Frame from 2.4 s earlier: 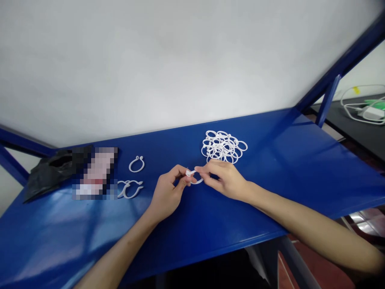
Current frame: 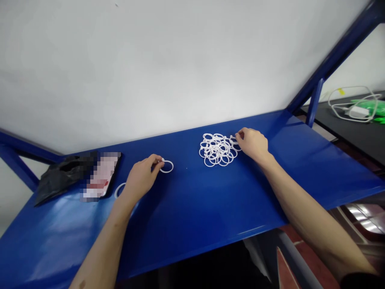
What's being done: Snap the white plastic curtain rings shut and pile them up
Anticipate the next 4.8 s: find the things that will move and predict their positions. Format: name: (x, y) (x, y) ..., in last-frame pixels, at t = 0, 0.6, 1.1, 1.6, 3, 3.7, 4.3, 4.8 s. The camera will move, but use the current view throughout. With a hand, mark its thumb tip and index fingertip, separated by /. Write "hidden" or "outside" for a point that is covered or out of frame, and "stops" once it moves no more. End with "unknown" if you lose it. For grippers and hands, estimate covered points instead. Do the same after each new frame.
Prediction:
white plastic curtain ring: (166, 166) (191, 175) (192, 177) (189, 177) (231, 143) hidden hidden hidden
white plastic curtain ring: (138, 189) (138, 189) (138, 189) (138, 189) (150, 176) (178, 171) stops
white plastic curtain ring: (120, 190) (120, 190) (120, 190) (120, 190) (149, 184) (176, 178) (186, 173) (190, 168)
left hand: (163, 163)/(162, 161) (187, 174)/(185, 170) (189, 174)/(192, 178) (189, 176)/(193, 181) (162, 169)/(158, 170) (178, 168)/(176, 163) (186, 171)/(183, 170) (183, 166)/(176, 167)
right hand: (238, 134)/(239, 136) (193, 180)/(189, 171) (197, 180)/(188, 174) (198, 180)/(188, 177) (225, 139)/(227, 144) (194, 187)/(195, 182) (190, 200)/(184, 185) (198, 179)/(192, 180)

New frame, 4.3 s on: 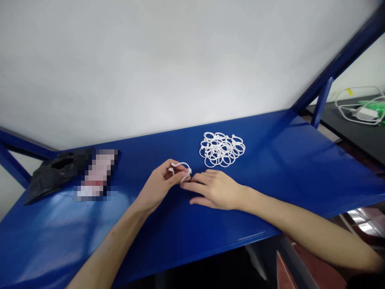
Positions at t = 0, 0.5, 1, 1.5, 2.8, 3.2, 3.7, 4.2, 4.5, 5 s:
white plastic curtain ring: (180, 169) (178, 169) (161, 167) (162, 166) (162, 166) (162, 166) (165, 165) (183, 174) (184, 170) (191, 175)
white plastic curtain ring: (186, 177) (190, 171) (194, 169) (199, 185) (186, 178) (191, 178) (225, 143) hidden hidden hidden
left hand: (186, 172)/(182, 170) (182, 167)/(175, 167) (166, 164)/(166, 157) (190, 176)/(191, 176) (189, 173)/(189, 179) (191, 177)/(191, 181) (166, 162)/(166, 161) (180, 170)/(177, 173) (178, 167)/(176, 170) (186, 172)/(185, 174)
right hand: (189, 203)/(183, 186) (198, 180)/(192, 182) (203, 170)/(193, 163) (202, 173)/(189, 163) (199, 176)/(190, 170) (203, 173)/(192, 170) (222, 138)/(220, 139) (215, 141)/(210, 138) (209, 153)/(203, 150) (200, 176)/(194, 172)

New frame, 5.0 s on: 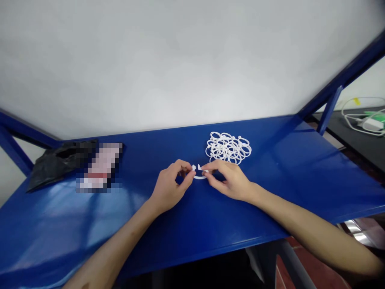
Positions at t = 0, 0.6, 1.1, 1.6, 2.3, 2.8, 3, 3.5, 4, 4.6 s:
white plastic curtain ring: (199, 173) (197, 180) (211, 166) (243, 139) hidden hidden hidden hidden hidden hidden
left hand: (192, 170)/(191, 172) (194, 177)/(194, 185) (193, 170)/(190, 174) (181, 164)/(181, 159) stops
right hand: (207, 175)/(201, 170) (209, 181)/(199, 183) (214, 161)/(207, 160) (239, 135)/(236, 134) (201, 194)/(194, 169) (201, 202)/(194, 173) stops

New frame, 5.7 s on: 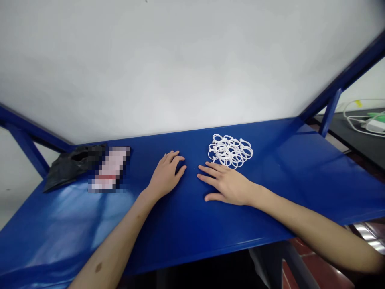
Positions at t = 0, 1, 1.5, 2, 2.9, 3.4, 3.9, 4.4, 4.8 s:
bunch of white curtain rings: hidden (228, 158) (226, 157) (225, 157) (204, 175) (204, 174) (201, 171) (197, 164) (174, 158)
left hand: (184, 166)/(184, 160) (184, 166)/(184, 160) (184, 166)/(184, 160) (184, 166)/(184, 160) (197, 175)/(200, 161) (196, 175)/(201, 168) (199, 179)/(200, 185) (193, 174)/(197, 174) (175, 165)/(176, 164)
right hand: (204, 201)/(198, 176) (225, 166)/(226, 166) (223, 165)/(224, 166) (222, 164)/(225, 166) (211, 181)/(209, 183) (209, 181)/(207, 183) (206, 180)/(207, 185) (202, 178)/(199, 173) (223, 150)/(222, 147)

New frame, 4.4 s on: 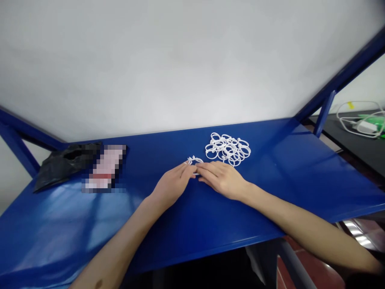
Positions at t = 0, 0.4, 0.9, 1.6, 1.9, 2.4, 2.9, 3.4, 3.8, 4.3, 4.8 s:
bunch of white curtain rings: (195, 163) (172, 157) (165, 154) (165, 151) (164, 150) (155, 148) (159, 150) (158, 152) stops
bunch of white curtain rings: hidden hidden hidden hidden hidden hidden (219, 152) (210, 152) (199, 173) (200, 170) (210, 145)
left hand: (191, 173)/(195, 173) (172, 164)/(173, 163) (163, 160)/(167, 160) (162, 157)/(162, 157) (161, 156)/(161, 154) (154, 148)/(151, 146) (161, 154)/(160, 154) (171, 156)/(169, 149) (198, 176)/(201, 167) (190, 164)/(199, 170) (192, 166)/(195, 170)
right hand: (200, 177)/(197, 172) (221, 149)/(220, 146) (217, 152)/(216, 153) (216, 153)/(214, 153) (216, 153)/(214, 153) (215, 154)/(217, 154) (215, 152)/(218, 155) (211, 161)/(211, 160) (202, 187)/(198, 182) (211, 176)/(202, 179) (212, 148)/(213, 152)

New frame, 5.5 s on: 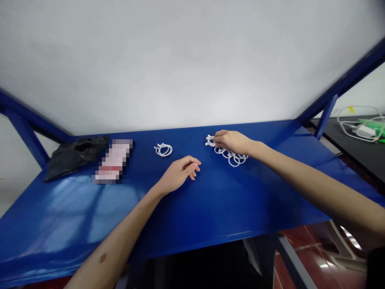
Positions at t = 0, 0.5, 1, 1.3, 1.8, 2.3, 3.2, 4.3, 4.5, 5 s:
bunch of white curtain rings: (212, 141) (199, 167) (205, 165) (204, 166) (202, 164) (180, 148) (163, 151) (163, 155) stops
bunch of white curtain rings: hidden hidden hidden hidden hidden hidden (238, 156) (219, 167) (216, 168) (220, 168)
left hand: (197, 162)/(200, 165) (195, 159)/(200, 160) (204, 175)/(205, 171) (202, 176)/(200, 179) (199, 170)/(198, 179) (177, 156)/(186, 152) (168, 154)/(160, 149) (203, 176)/(203, 174) (208, 181)/(208, 178) (203, 177)/(203, 174)
right hand: (216, 144)/(217, 148) (200, 182)/(200, 179) (207, 172)/(209, 175) (208, 173)/(210, 177) (208, 169)/(209, 175) (219, 154)/(212, 146) (242, 151)/(244, 153) (222, 163)/(225, 166) (217, 165)/(225, 168) (226, 183)/(223, 172)

